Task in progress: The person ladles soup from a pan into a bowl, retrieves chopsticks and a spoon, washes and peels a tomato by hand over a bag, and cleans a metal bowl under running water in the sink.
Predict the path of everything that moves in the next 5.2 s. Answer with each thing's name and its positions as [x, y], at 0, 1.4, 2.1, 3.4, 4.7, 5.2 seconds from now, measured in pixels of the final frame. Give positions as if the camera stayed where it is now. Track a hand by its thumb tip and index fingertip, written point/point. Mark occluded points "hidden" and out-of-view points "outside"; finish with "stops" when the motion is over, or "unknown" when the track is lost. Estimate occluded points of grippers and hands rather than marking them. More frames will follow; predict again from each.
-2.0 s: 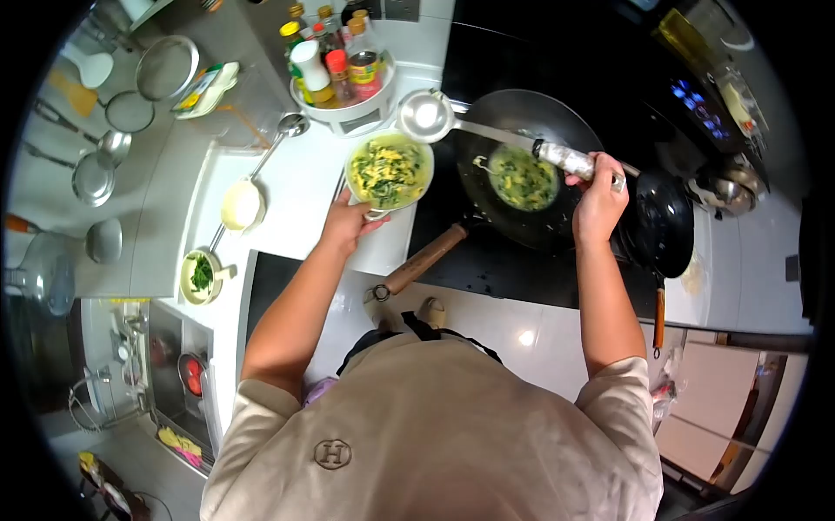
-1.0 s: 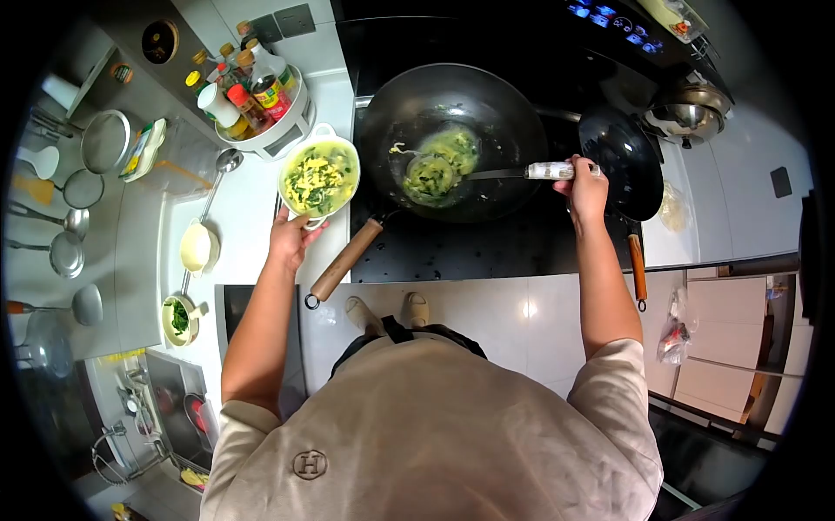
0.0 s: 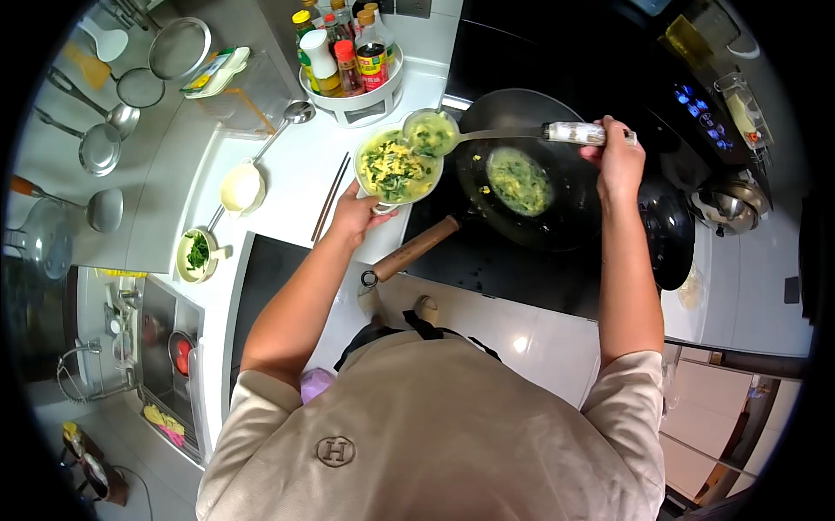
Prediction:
white two-handled soup bowl: [398, 165] [394, 167] [358, 160] [609, 355] [688, 361] [681, 339]
steel ladle with patterned handle: [509, 133] [580, 198] [560, 210] stops
left hand: [380, 198]/[375, 176] [376, 199]/[370, 181] [327, 196]/[329, 174] [585, 363]/[589, 335] [711, 330]/[685, 336] [695, 319]/[678, 320]
right hand: [608, 117]/[598, 120] [639, 225]/[632, 223] [600, 229]/[622, 223] [654, 336]/[639, 341] [699, 368]/[692, 367] [693, 343]/[687, 341]

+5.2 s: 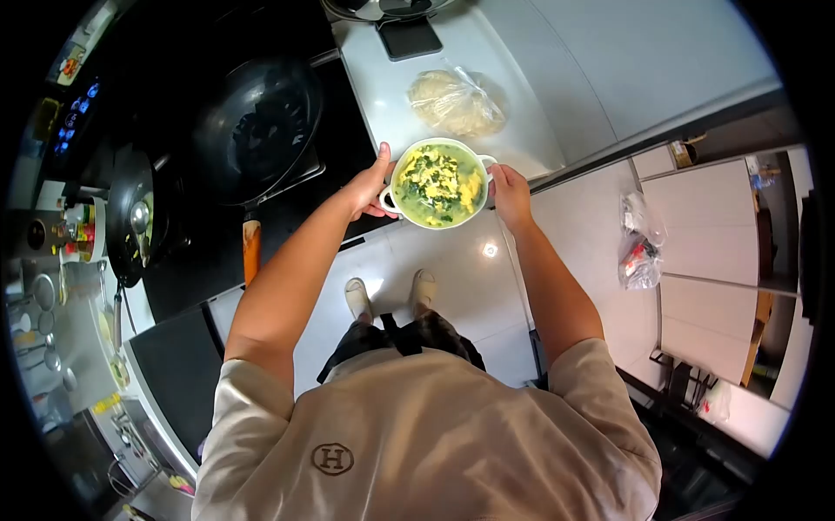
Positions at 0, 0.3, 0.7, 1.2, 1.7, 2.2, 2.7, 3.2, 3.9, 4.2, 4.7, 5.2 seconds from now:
white two-handled soup bowl: [438, 184] [439, 173] [434, 169] [419, 182] stops
left hand: [385, 144]/[401, 167] [395, 141]/[406, 162] [390, 143]/[401, 162] [276, 205]/[293, 192] [210, 511]/[204, 497] outside outside outside outside outside outside outside
right hand: [493, 167]/[485, 174] [488, 158]/[481, 164] [481, 152]/[474, 158] [382, 154]/[383, 130] [193, 472]/[181, 464] outside outside outside outside outside outside outside

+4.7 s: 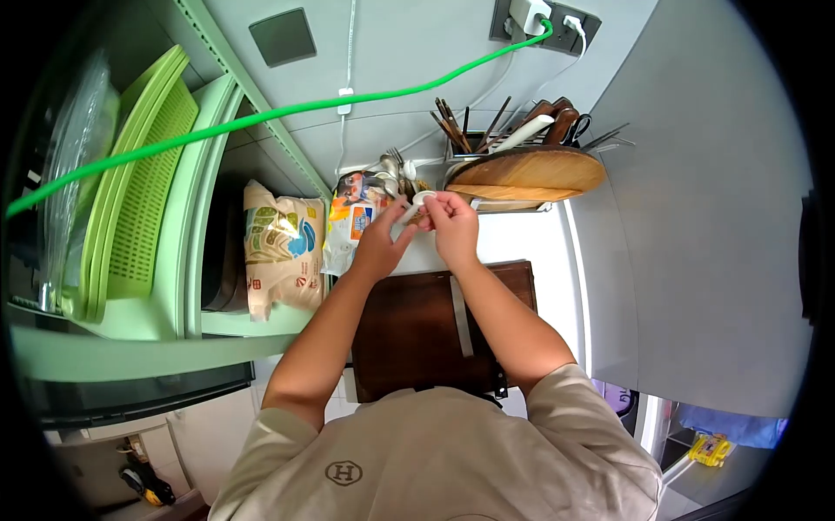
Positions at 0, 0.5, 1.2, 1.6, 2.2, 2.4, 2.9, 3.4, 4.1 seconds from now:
white soup spoon: [415, 207] [453, 238] [479, 95] [455, 89] [655, 152] [678, 233] [647, 369] outside outside
pair of brown wooden chopsticks: hidden hidden [458, 128] [458, 122] [533, 127] [572, 210] [535, 335] [604, 477] outside
left hand: [412, 228]/[402, 198] [427, 268]/[439, 269] [429, 141]/[426, 115] [432, 141]/[429, 114] [466, 180]/[460, 140] [516, 240]/[519, 172] [528, 346]/[512, 346] [605, 481]/[612, 474] outside
right hand: [428, 199]/[427, 198] [443, 234]/[429, 241] [474, 119]/[481, 112] [453, 110]/[459, 106] [612, 126]/[602, 123] [633, 202]/[622, 194] [619, 346]/[615, 320] [570, 509]/[569, 499] outside

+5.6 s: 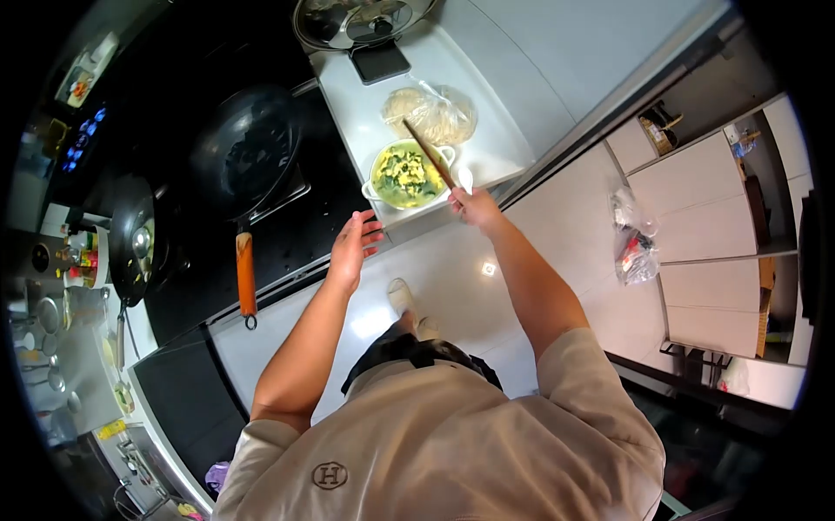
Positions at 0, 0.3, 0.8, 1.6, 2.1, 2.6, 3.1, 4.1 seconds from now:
white soup spoon: [466, 181] [462, 180] [416, 181] [424, 179] [350, 224] [257, 350] [229, 356] [242, 333]
black-fronted dish drawer: [294, 284] [294, 284] [294, 284] [294, 284] [294, 284] [294, 284] [294, 284] [300, 332]
left hand: [357, 211]/[373, 212] [372, 175]/[387, 180] [430, 171]/[431, 173] [387, 189]/[400, 194] [361, 227]/[375, 226] [262, 347]/[275, 340] [232, 357]/[240, 355] [244, 336]/[253, 341]
right hand: [454, 189]/[451, 201] [450, 189]/[452, 202] [445, 189]/[439, 160] [441, 189]/[443, 205] [383, 245]/[383, 256] [308, 319]/[303, 315] [266, 306]/[270, 296] [283, 326]/[290, 327]

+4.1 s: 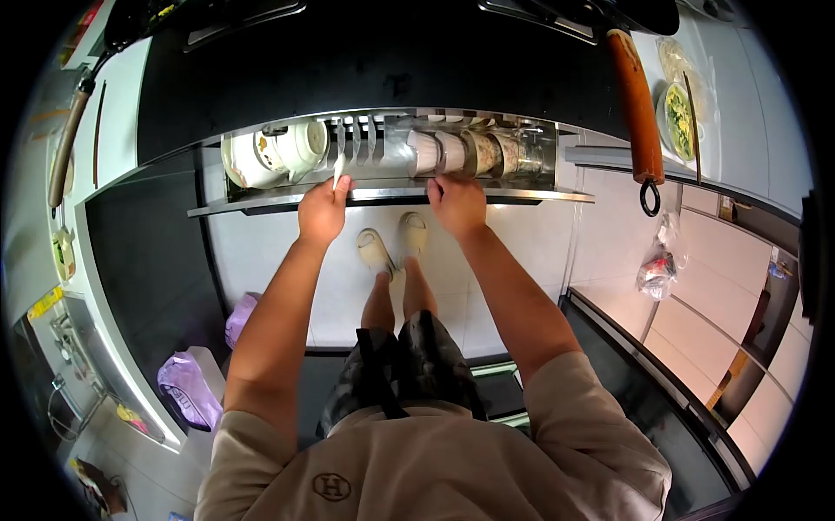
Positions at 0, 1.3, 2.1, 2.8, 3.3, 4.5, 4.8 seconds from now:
white soup spoon: [339, 169] [289, 167] [595, 154] [783, 212] [717, 106] [676, 57] [664, 48]
black-fronted dish drawer: [391, 195] [388, 157] [379, 120] stops
small pale pink bowl: [423, 152] [434, 179] [472, 221] [772, 184] [710, 88] [674, 49] [662, 42]
clear plastic bag of noodles: [681, 68] [681, 68] [681, 68] [681, 68] [690, 84] [683, 48] [683, 48]
left hand: [347, 177]/[348, 189] [300, 156]/[322, 147] [348, 279]/[293, 42] [762, 150]/[747, 156] [694, 70]/[687, 84] [651, 32]/[646, 44] [661, 74]/[649, 81]
right hand: [432, 184]/[441, 190] [458, 196]/[466, 181] [530, 273]/[521, 169] [777, 195]/[759, 174] [735, 130]/[734, 124] [708, 126]/[699, 131] [703, 130]/[697, 132]

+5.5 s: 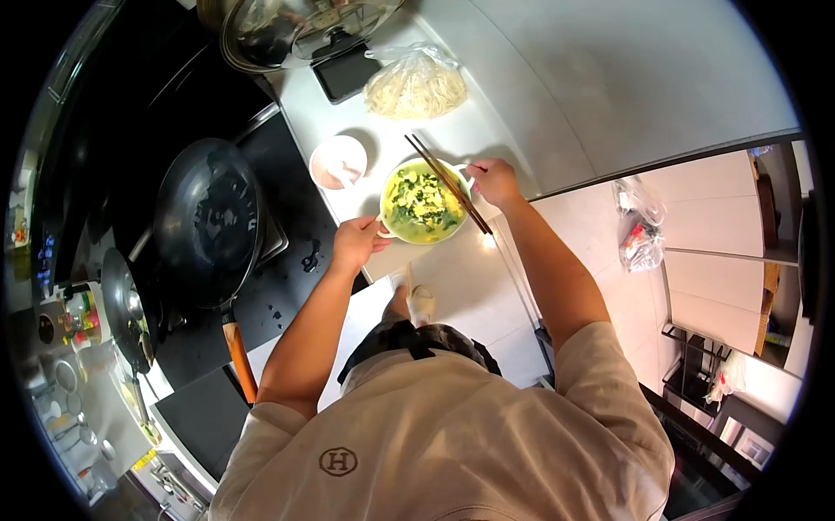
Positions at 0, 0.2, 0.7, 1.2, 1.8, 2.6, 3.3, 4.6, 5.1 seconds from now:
white two-handled soup bowl: [424, 201] [426, 198] [429, 193] [420, 198] [377, 306] hidden hidden hidden hidden
pair of brown wooden chopsticks: [449, 184] [450, 181] [454, 174] [432, 165] [399, 294] hidden hidden hidden hidden
red tomato: hidden hidden hidden hidden hidden hidden [180, 517] [193, 487] hidden
left hand: [377, 221]/[384, 224] [380, 218]/[387, 219] [384, 214]/[394, 217] [386, 205]/[390, 208] [193, 386]/[197, 367] [192, 491]/[190, 483] [204, 511]/[203, 507] [202, 487]/[208, 487] [197, 471]/[204, 478]
right hand: [468, 169]/[470, 172] [470, 164]/[474, 167] [478, 154]/[482, 154] [466, 166]/[470, 149] [201, 328]/[214, 321] [172, 468]/[166, 467] [177, 485]/[176, 484] [204, 477]/[199, 472] [208, 473]/[202, 469]

